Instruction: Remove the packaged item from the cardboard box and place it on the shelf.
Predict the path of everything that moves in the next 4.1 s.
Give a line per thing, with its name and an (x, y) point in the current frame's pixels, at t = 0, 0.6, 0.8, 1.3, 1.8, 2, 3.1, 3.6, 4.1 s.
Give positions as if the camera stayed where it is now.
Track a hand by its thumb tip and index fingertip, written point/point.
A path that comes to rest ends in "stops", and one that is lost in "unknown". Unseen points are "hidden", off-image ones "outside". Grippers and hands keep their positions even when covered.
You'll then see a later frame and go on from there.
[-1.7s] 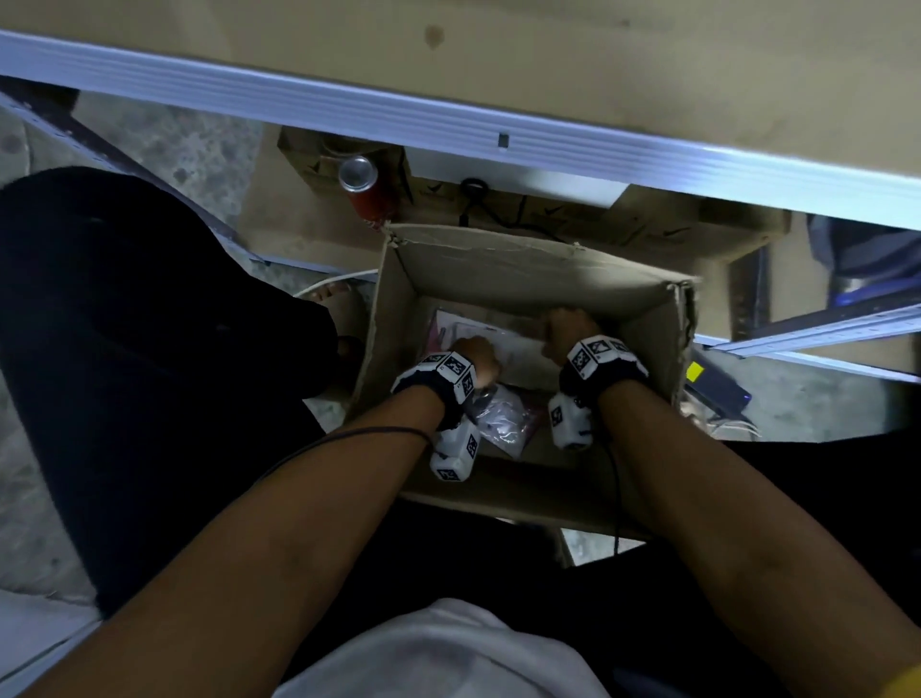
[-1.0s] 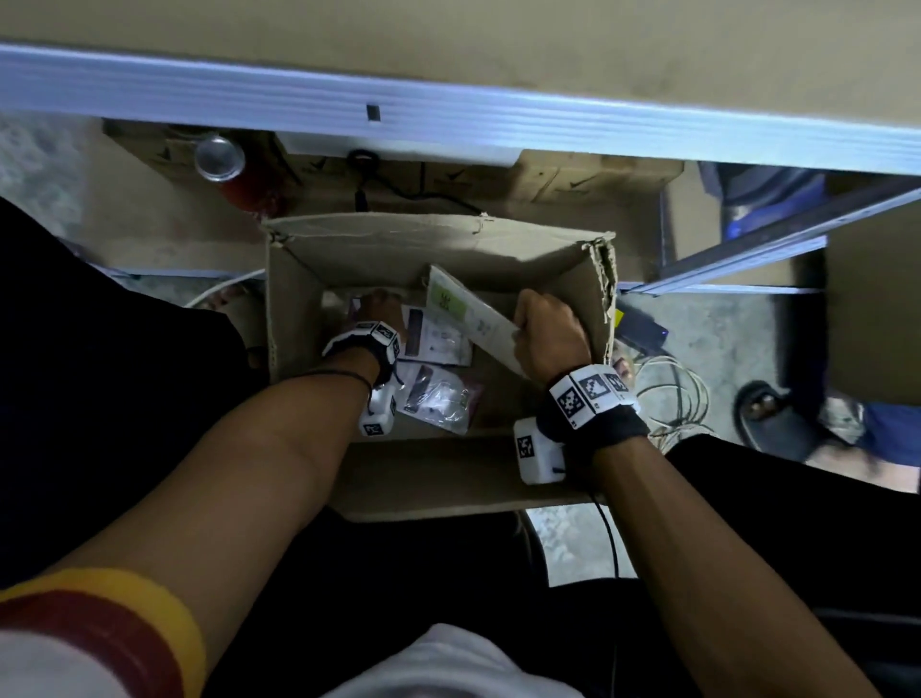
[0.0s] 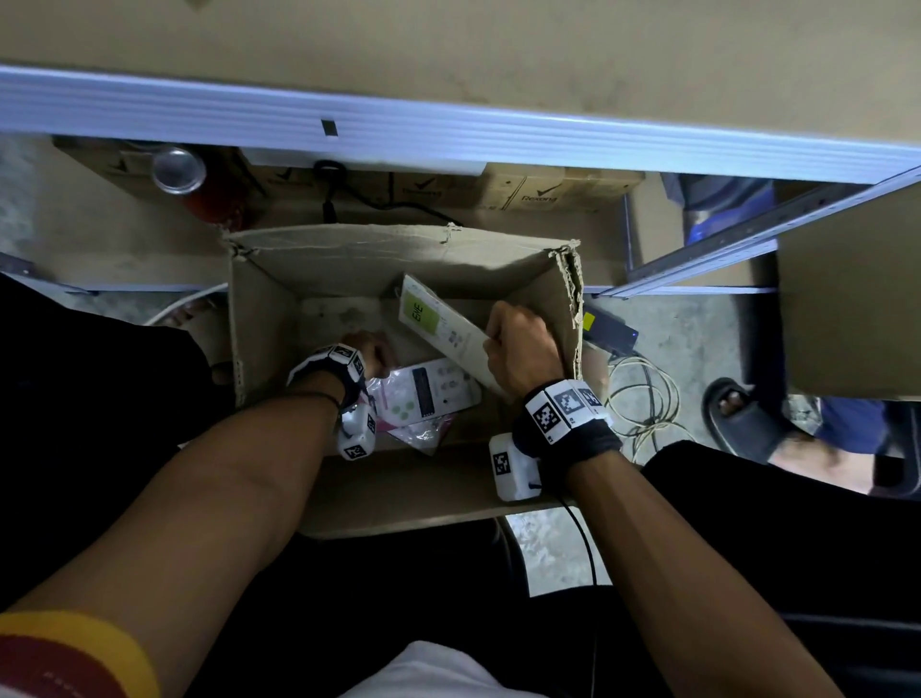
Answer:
light green ENE packet: (449, 334) (451, 336) (449, 336) (446, 339) (428, 322) (439, 326) outside outside outside
white and pink plastic-wrapped packets: (424, 391) (420, 416) (422, 417) (421, 424) (426, 428) (440, 433) hidden hidden outside
left hand: (382, 370)/(390, 368) (390, 365)/(388, 375) (393, 371)/(392, 382) (388, 385)/(388, 383) (412, 386)/(408, 373) (410, 377)/(417, 384) unknown
right hand: (492, 341)/(492, 331) (491, 344)/(493, 337) (488, 346)/(491, 338) (483, 347)/(487, 335) (500, 318)/(483, 303) (508, 315)/(495, 308) outside outside outside

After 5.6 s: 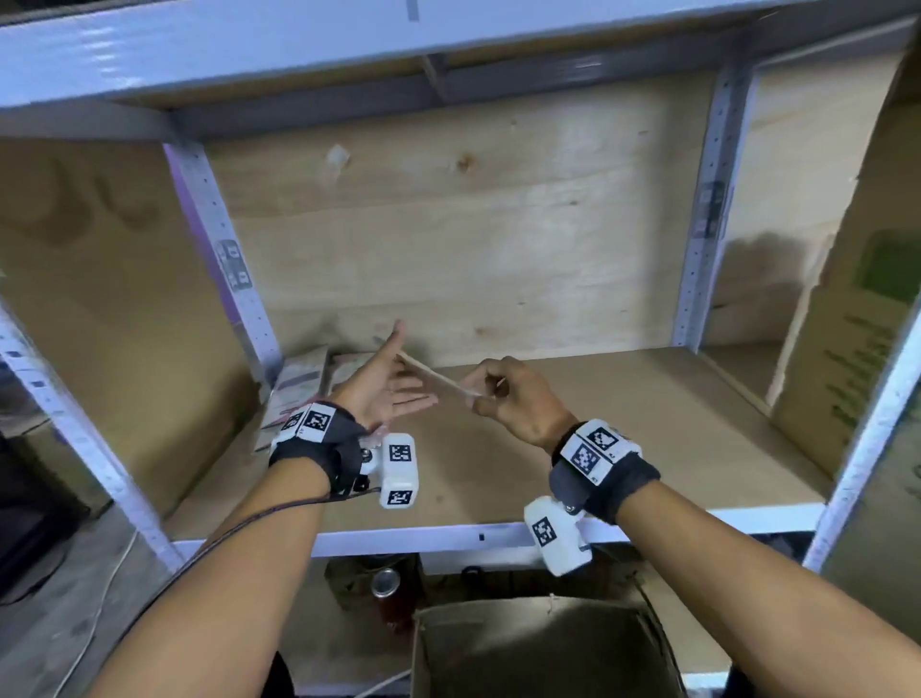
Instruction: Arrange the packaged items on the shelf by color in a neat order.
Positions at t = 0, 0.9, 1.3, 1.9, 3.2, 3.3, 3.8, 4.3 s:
light green ENE packet: (436, 374) (542, 429) (541, 423) (563, 405) (633, 390) (643, 385) (666, 381) (659, 382)
left hand: (411, 326)/(417, 364) (500, 364)/(500, 372) (495, 359)/(492, 371) (556, 421)/(552, 421) (609, 390)/(607, 395) (620, 385)/(617, 390) (642, 382)/(639, 385) (584, 368)/(582, 372)
right hand: (471, 407)/(466, 392) (578, 439)/(573, 419) (583, 431)/(573, 412) (594, 425)/(591, 411) (658, 395)/(656, 390) (666, 389)/(664, 384) (690, 386)/(687, 381) (680, 382)/(672, 379)

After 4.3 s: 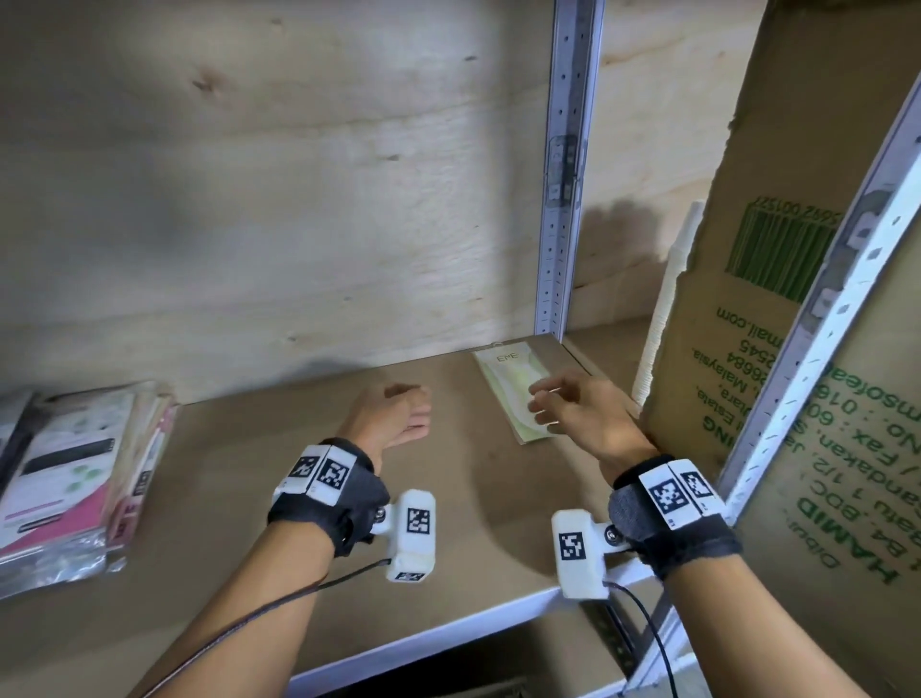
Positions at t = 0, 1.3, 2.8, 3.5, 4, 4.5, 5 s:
pink ENE stocking packet: (65, 468) (162, 468) (352, 499) (376, 488) (402, 425) (406, 464) (414, 431)
left hand: (426, 388)/(425, 392) (2, 493)/(14, 481) (247, 415)/(244, 415) (223, 406)/(270, 434) (372, 503)/(378, 495) (380, 521)/(368, 515) (401, 463)/(395, 464)
right hand: (542, 398)/(532, 395) (137, 484)/(162, 457) (385, 521)/(376, 497) (431, 505)/(422, 492) (414, 475)/(426, 454) (425, 499)/(458, 458) (436, 459)/(453, 430)

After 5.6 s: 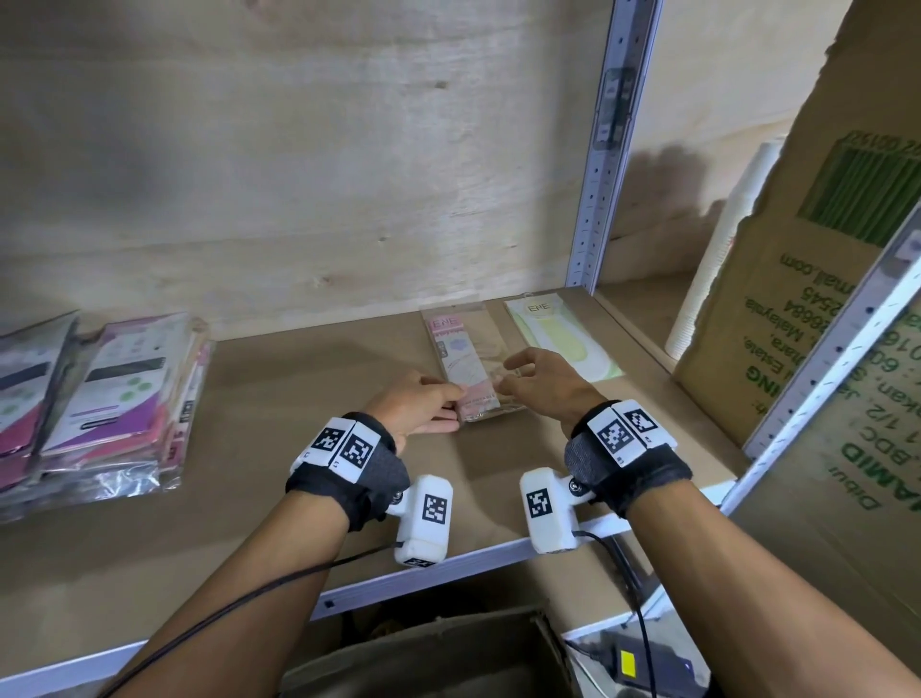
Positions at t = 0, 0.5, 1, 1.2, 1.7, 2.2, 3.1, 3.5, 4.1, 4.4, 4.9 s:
purple ENE stocking packet: (119, 381) (119, 381) (119, 381) (119, 381) (150, 395) (260, 338) (411, 460) (412, 446) (417, 436) (412, 434) (417, 426)
left hand: (466, 389)/(457, 387) (352, 363)/(354, 364) (51, 376)/(54, 385) outside (30, 429)/(46, 403) (213, 378)/(218, 363) (312, 361)/(300, 353) (338, 372)/(298, 405) (297, 346)/(302, 392) (295, 334)/(288, 394) (264, 336)/(297, 386)
right hand: (493, 386)/(504, 370) (472, 377)/(464, 374) (205, 382)/(221, 390) (93, 399)/(153, 408) (178, 421)/(188, 403) (294, 254)/(273, 306) (428, 434)/(428, 438) (425, 420)/(426, 422) (435, 403)/(428, 403) (429, 399)/(424, 402) (444, 395)/(438, 395)

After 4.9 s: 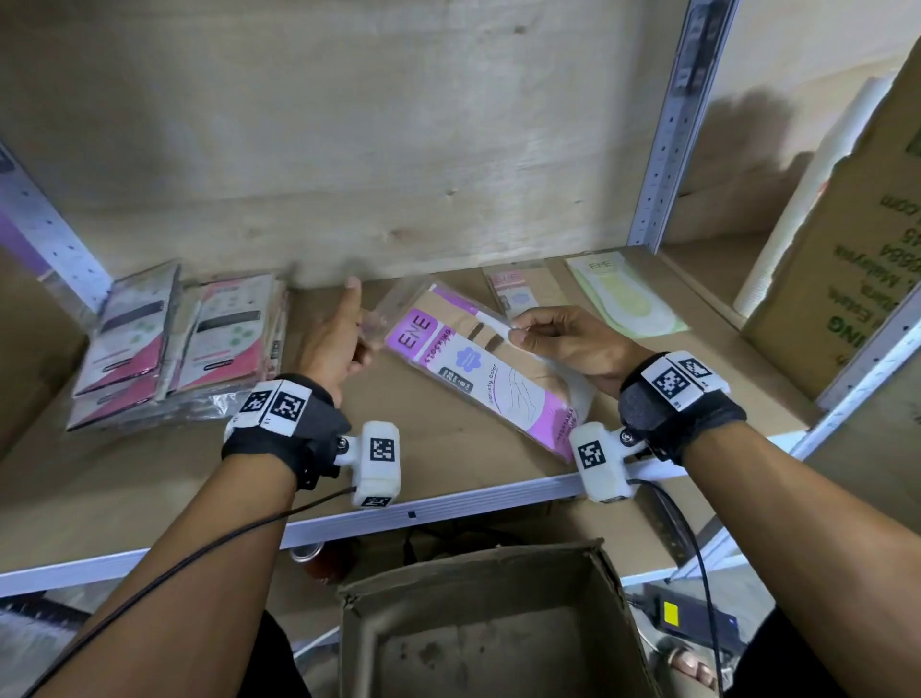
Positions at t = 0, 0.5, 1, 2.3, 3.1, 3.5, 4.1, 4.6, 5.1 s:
purple ENE stocking packet: (485, 368) (478, 326) (446, 336) (443, 327) (450, 309) stops
pink ENE stocking packet: (227, 331) (227, 331) (227, 331) (227, 331) (227, 331) (227, 331) (259, 333) (360, 267) (458, 316)
left hand: (353, 276)/(379, 324) (468, 375)/(473, 368) (433, 382)/(426, 374) (429, 357)/(416, 344) (321, 320)/(323, 311) (181, 311)/(181, 302) (173, 351)/(196, 332) (332, 294)/(324, 301) (414, 293)/(433, 323)
right hand: (515, 338)/(508, 339) (493, 328)/(504, 325) (479, 376)/(494, 352) (473, 350)/(474, 329) (442, 331)/(435, 330) (270, 333)/(298, 342) (284, 357)/(295, 355) (434, 209)/(410, 236) (486, 342)/(481, 338)

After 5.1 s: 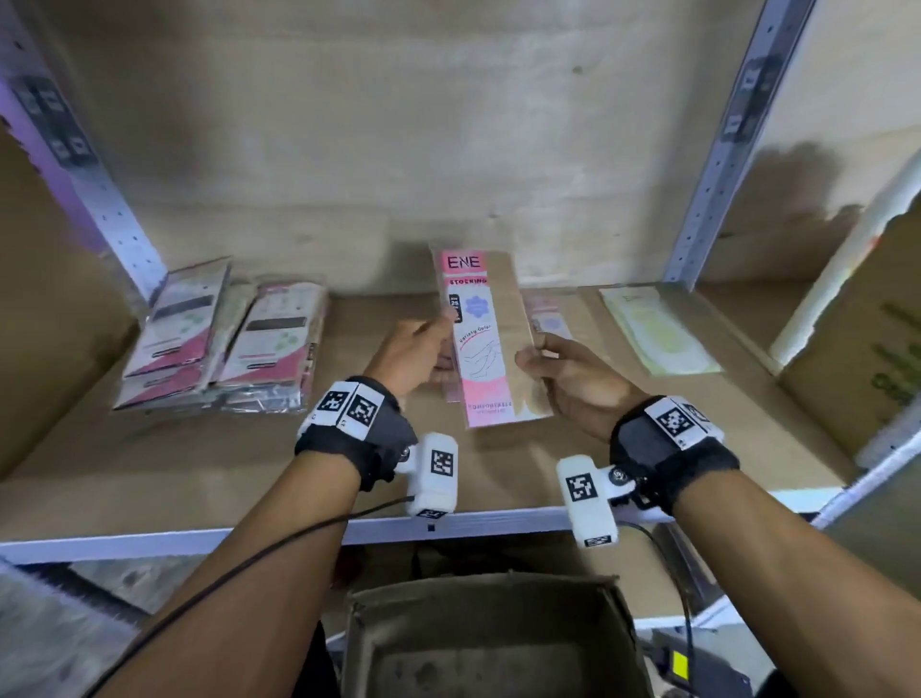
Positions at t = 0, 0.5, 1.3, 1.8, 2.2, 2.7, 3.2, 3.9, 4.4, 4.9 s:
pink ENE stocking packet: (492, 335) (518, 409) (546, 365) (549, 351) (558, 322) (570, 337) (573, 336) (562, 333) stops
left hand: (454, 309)/(468, 340) (456, 313)/(449, 331) (453, 303)/(485, 359) (510, 357)/(523, 358) (533, 344)/(535, 328) (556, 372)/(541, 350) (557, 375)/(544, 353) (458, 309)/(454, 304) (205, 313)/(214, 309) (158, 344)/(163, 331)
right hand: (519, 364)/(515, 360) (561, 404)/(546, 389) (585, 379)/(585, 374) (574, 386)/(565, 367) (589, 348)/(599, 337) (613, 367)/(603, 351) (609, 363)/(604, 346) (555, 345)/(547, 343) (341, 354)/(337, 357) (287, 373)/(308, 350)

